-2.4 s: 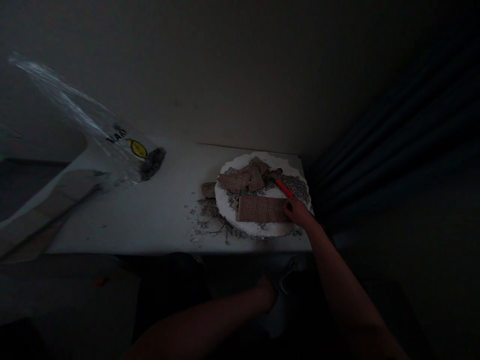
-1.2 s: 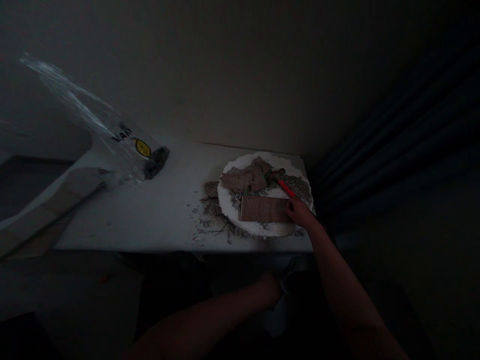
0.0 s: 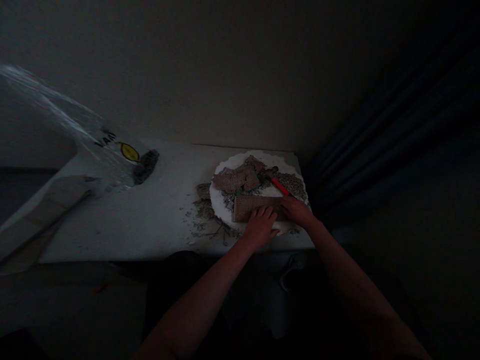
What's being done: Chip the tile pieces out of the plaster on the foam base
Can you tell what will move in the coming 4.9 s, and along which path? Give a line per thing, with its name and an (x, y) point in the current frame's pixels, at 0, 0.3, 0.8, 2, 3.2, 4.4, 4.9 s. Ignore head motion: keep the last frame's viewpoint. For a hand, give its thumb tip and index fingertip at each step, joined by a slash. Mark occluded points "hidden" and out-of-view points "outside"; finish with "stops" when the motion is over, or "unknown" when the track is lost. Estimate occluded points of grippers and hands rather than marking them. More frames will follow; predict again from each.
left hand: (278, 232)/(276, 217) (278, 231)/(276, 216) (287, 238)/(282, 213) stops

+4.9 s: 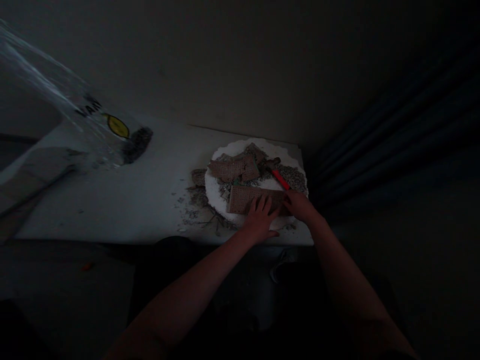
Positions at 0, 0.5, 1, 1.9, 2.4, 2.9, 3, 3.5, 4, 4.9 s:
small plaster chip: (287, 199) (298, 194) (243, 184) hidden hidden hidden hidden hidden hidden hidden
right hand: (284, 201)/(282, 201) (288, 194)/(288, 194) (242, 190)/(240, 186) (280, 201)/(279, 200) (280, 201)/(280, 201) (280, 201)/(279, 200) stops

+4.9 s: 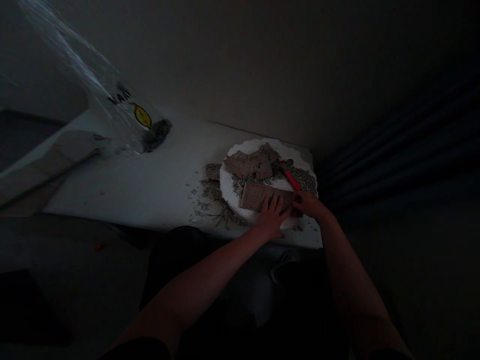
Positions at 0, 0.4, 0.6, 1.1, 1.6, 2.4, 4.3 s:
left hand: (283, 237)/(292, 207) (283, 237)/(292, 207) (282, 237)/(292, 207) (282, 237)/(292, 208) (291, 213)/(287, 205) (299, 201)/(292, 198) (297, 204)/(298, 199)
right hand: (294, 203)/(292, 202) (293, 202)/(292, 202) (293, 202)/(292, 202) (293, 202)/(292, 203) (305, 198)/(303, 198) (297, 212)/(293, 210) (299, 214)/(294, 210)

